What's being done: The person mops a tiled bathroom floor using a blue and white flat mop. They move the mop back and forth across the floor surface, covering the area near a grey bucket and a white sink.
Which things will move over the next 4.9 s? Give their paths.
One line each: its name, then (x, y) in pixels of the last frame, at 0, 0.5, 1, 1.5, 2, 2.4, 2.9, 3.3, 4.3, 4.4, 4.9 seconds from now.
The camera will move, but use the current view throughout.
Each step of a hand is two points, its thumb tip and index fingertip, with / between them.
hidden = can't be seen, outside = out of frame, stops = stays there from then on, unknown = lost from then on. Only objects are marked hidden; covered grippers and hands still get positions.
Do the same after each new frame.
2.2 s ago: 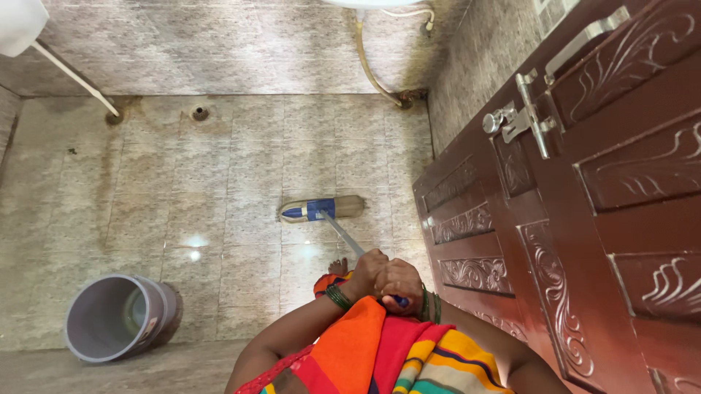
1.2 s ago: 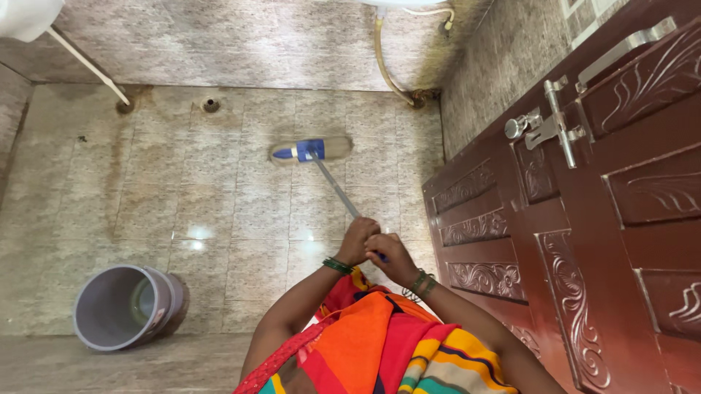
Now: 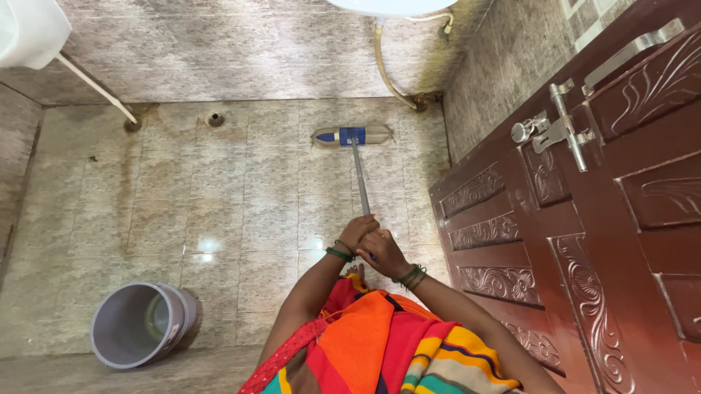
blue and white flat mop with grey handle: (354, 139) (358, 190) (362, 187) (355, 133) (379, 204) (380, 197) (373, 125) (380, 179) (361, 137) (361, 133) (364, 209)
left hand: (380, 239)/(378, 229) (413, 279)/(410, 269) (406, 278)/(409, 264) (387, 237)/(386, 227) (430, 291)/(429, 280) (419, 289)/(419, 279) (392, 232)/(395, 218) (417, 287)/(413, 276) (390, 229)/(388, 220) (384, 235)/(389, 222) (417, 303)/(413, 292)
right hand: (358, 252)/(363, 249) (393, 284)/(396, 284) (388, 286)/(391, 287) (365, 253)/(367, 248) (416, 302)/(417, 295) (401, 308)/(409, 308) (373, 250)/(378, 244) (403, 309)/(407, 292) (375, 243)/(377, 235) (370, 250)/(374, 243) (408, 333)/(413, 318)

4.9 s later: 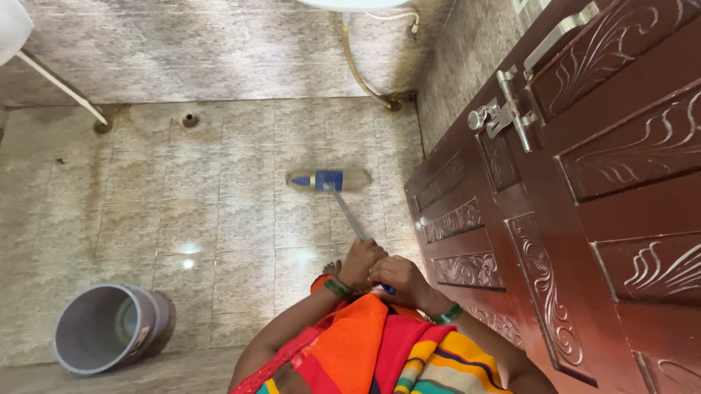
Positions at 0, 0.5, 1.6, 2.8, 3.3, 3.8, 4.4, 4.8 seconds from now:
blue and white flat mop with grey handle: (331, 185) (318, 181) (320, 183) (325, 142) (348, 200) (345, 125) (341, 132) (327, 205)
left hand: (384, 273)/(380, 264) (376, 261)/(375, 253) (389, 255)/(385, 245) (365, 243)/(361, 238) (403, 275)/(400, 266) (374, 204)/(374, 197) (367, 239)/(367, 230) (387, 281)/(385, 278)
right hand: (370, 293)/(375, 280) (358, 272)/(365, 268) (371, 256)/(373, 252) (345, 252)/(351, 251) (384, 274)/(387, 276) (355, 208)/(363, 209) (348, 248)/(356, 244) (372, 294)/(376, 293)

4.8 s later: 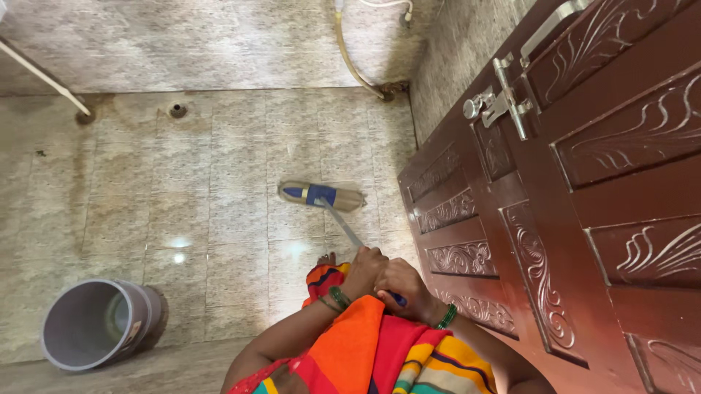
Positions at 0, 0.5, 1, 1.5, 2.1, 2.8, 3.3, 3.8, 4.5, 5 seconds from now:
blue and white flat mop with grey handle: (323, 199) (302, 155) (287, 125) (306, 198) (308, 172) (302, 144) (330, 198) (321, 156) (324, 197) (325, 151)
left hand: (388, 276)/(385, 273) (356, 235)/(356, 226) (333, 226)/(333, 219) (375, 267)/(369, 258) (358, 242)/(357, 233) (357, 233)/(353, 229) (389, 268)/(385, 257) (360, 222)/(355, 217) (378, 276)/(377, 265) (365, 234)/(364, 222)
right hand: (374, 291)/(379, 290) (342, 239)/(346, 239) (316, 241)/(320, 237) (355, 268)/(354, 266) (338, 246)/(342, 249) (340, 245)/(341, 243) (369, 264)/(366, 264) (329, 222)/(332, 227) (359, 278)/(361, 283) (347, 231)/(352, 236)

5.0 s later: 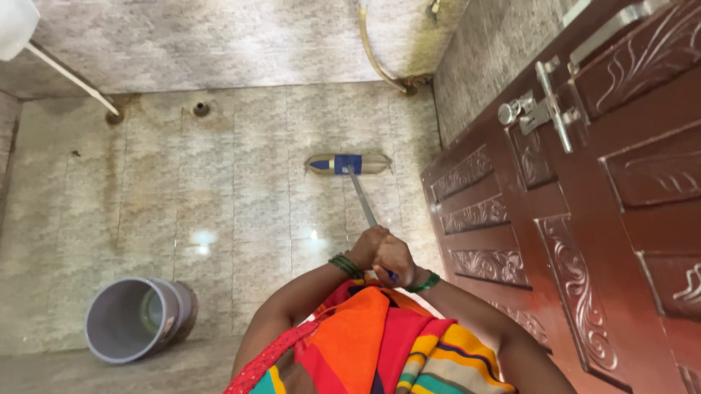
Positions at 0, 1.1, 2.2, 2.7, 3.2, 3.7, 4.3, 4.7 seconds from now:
blue and white flat mop with grey handle: (350, 169) (352, 213) (337, 123) (354, 215) (342, 139) (336, 115) (352, 204) (339, 149)
left hand: (391, 257)/(390, 244) (407, 293)/(405, 288) (378, 226)/(376, 217) (416, 289)/(419, 274) (386, 221)/(385, 210) (373, 222)/(373, 210) (414, 287)/(416, 281) (393, 230)/(393, 220)
right hand: (375, 263)/(380, 267) (390, 323)/(396, 321) (357, 236)/(360, 235) (405, 298)/(402, 302) (371, 218)/(376, 224) (351, 235)/(353, 232) (397, 308)/(395, 306) (372, 230)/(376, 235)

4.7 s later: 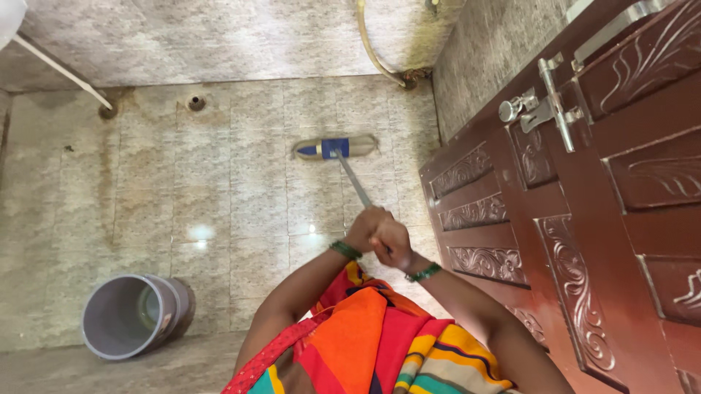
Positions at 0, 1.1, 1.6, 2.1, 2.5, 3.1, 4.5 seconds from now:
blue and white flat mop with grey handle: (337, 152) (352, 223) (338, 166) (320, 116) (347, 193) (338, 174) (351, 196)
left hand: (393, 236)/(393, 225) (413, 298)/(410, 293) (388, 254)/(388, 245) (370, 212)/(371, 203) (410, 279)/(410, 265) (395, 261)/(394, 253) (400, 288)/(399, 279)
right hand: (372, 238)/(376, 243) (399, 334)/(395, 333) (369, 264)/(371, 267) (341, 231)/(352, 230) (393, 293)/(400, 287) (369, 279)/(374, 275) (380, 306)/(386, 305)

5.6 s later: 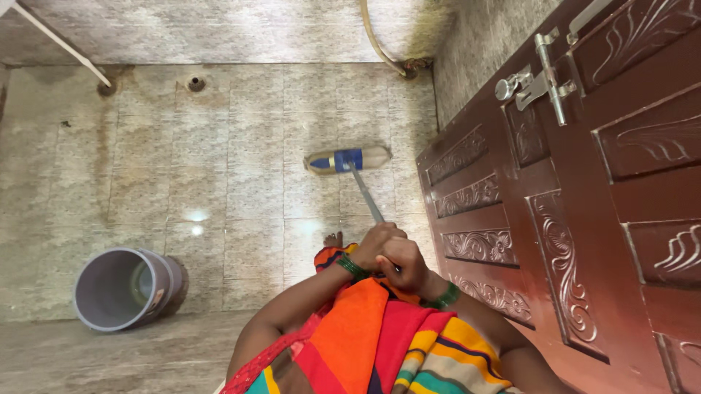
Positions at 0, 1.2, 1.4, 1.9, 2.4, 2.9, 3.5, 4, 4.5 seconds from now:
blue and white flat mop with grey handle: (350, 164) (353, 89) (353, 133) (342, 175) (322, 95) (336, 133) (362, 158) (355, 85) (355, 142)
left hand: (399, 259)/(401, 244) (379, 195)/(378, 192) (394, 233)/(394, 226) (398, 260)/(394, 254) (371, 180)/(368, 174) (386, 230)/(384, 225) (399, 247)/(394, 243) (377, 190)/(379, 181) (399, 251)/(400, 240)
right hand: (379, 256)/(389, 263) (352, 202)/(363, 208) (369, 240)/(376, 244) (381, 267)/(381, 269) (350, 175)/(362, 183) (362, 244)/(376, 247) (373, 266)/(378, 267) (348, 200)/(357, 202) (378, 257)/(387, 259)

